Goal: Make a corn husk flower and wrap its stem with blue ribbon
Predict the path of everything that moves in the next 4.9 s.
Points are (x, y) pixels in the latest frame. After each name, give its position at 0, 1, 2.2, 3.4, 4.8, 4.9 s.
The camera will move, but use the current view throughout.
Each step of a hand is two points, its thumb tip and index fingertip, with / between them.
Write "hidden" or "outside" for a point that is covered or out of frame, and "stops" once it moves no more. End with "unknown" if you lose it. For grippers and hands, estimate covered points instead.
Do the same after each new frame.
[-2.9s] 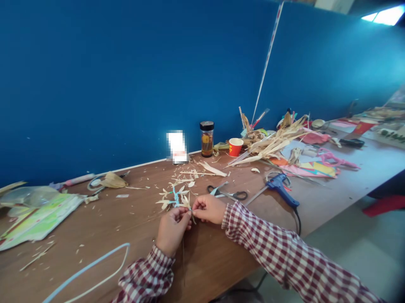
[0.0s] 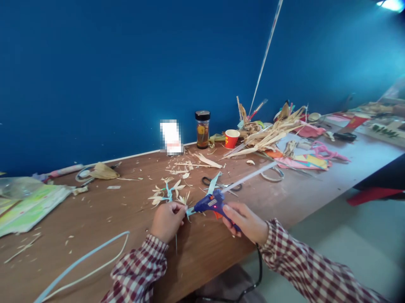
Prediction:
right hand: (223, 206)/(227, 219) (215, 210)/(221, 225) (217, 206)/(221, 220) stops

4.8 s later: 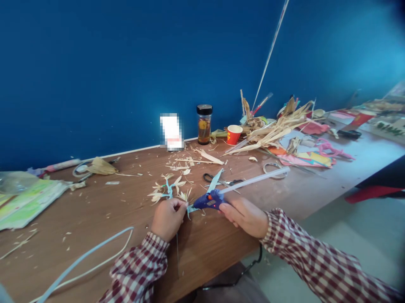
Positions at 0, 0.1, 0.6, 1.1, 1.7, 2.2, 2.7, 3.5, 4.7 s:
corn husk flower on wire stem: (176, 194) (176, 194) (176, 194) (176, 194) (176, 193) (175, 193) (177, 193) (176, 184) (177, 185)
blue hot glue gun: (212, 200) (212, 200) (212, 201) (210, 204) (222, 196) (273, 169) (277, 172) stops
left hand: (188, 202)/(186, 212) (188, 203)/(186, 212) (188, 203)/(187, 211) (187, 202)/(186, 212) (188, 202)/(186, 212) (187, 202)/(186, 211) (189, 201)/(185, 211) (187, 189)/(185, 194) (192, 191)/(186, 196)
right hand: (220, 205)/(223, 218) (220, 204)/(222, 218) (220, 204)/(222, 217) (219, 207)/(222, 220) (231, 201)/(228, 209) (279, 180)/(279, 169) (254, 181)/(244, 173) (194, 192)/(192, 195) (195, 193)/(195, 199)

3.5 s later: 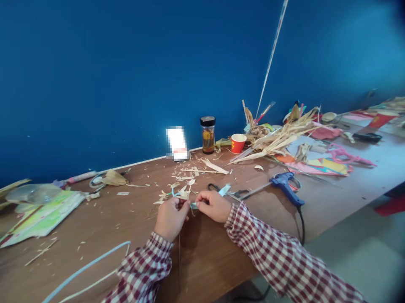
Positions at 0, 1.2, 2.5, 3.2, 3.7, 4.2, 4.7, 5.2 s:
light blue ribbon strip: (222, 192) (222, 191) (220, 190) (198, 206) (204, 213) stops
left hand: (191, 201)/(190, 205) (196, 203)/(190, 208) (198, 200)/(197, 203) (193, 201)/(191, 203) (195, 203)/(191, 206) (197, 203)/(191, 206) (199, 204)/(193, 207) (200, 207)/(196, 210)
right hand: (198, 204)/(196, 207) (199, 205)/(199, 210) (199, 207)/(200, 208) (206, 197)/(200, 194) (202, 199)/(197, 191) (203, 197)/(198, 189) (200, 193)/(197, 197) (196, 200)/(200, 205)

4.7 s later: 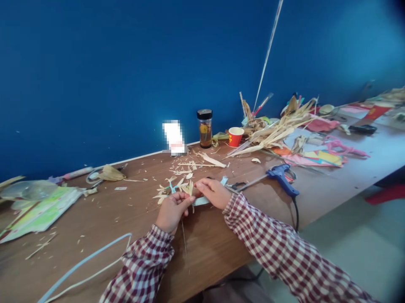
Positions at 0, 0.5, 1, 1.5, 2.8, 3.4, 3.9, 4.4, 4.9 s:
left hand: (197, 197)/(191, 200) (198, 200)/(194, 202) (197, 204)/(196, 202) (198, 207)/(195, 205) (192, 199)/(191, 196) (197, 243)/(196, 226) (201, 248)/(200, 246) (201, 258)/(199, 266) (192, 253)/(196, 243)
right hand: (198, 186)/(195, 190) (194, 193)/(198, 198) (194, 193)/(199, 199) (193, 194)/(198, 199) (205, 193)/(203, 189) (202, 231)/(206, 231) (200, 243)/(205, 237) (202, 260)/(205, 243) (202, 251)/(205, 240)

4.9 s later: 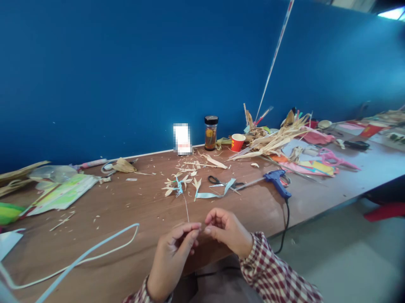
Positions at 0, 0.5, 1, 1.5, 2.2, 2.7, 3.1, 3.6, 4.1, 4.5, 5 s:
left hand: (195, 232)/(199, 226) (197, 235)/(201, 230) (193, 231)/(196, 227) (194, 226)/(196, 228) (195, 212)/(198, 213) (156, 168)/(159, 166) (147, 163)/(151, 163) (178, 173)/(179, 170) (177, 175)/(177, 176) stops
right hand: (203, 231)/(207, 225) (202, 226)/(205, 221) (203, 227)/(206, 221) (213, 209)/(211, 212) (216, 190)/(202, 195) (183, 163)/(179, 164) (187, 147)/(183, 145) (186, 165)/(185, 165) (180, 175)/(177, 175) stops

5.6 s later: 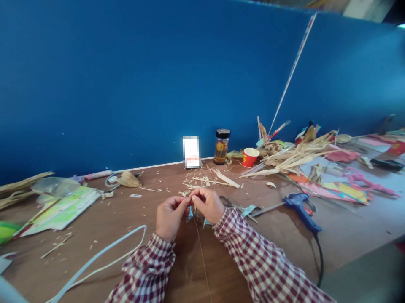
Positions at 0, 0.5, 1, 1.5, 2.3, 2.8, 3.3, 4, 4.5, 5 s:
right hand: (192, 197)/(189, 199) (192, 197)/(188, 199) (194, 193)/(189, 195) (191, 196)/(187, 195) (191, 198)/(190, 200) (193, 194)/(189, 194) (192, 196)/(191, 197) (193, 194)/(196, 195) (191, 197)/(194, 197) (193, 199)/(196, 198)

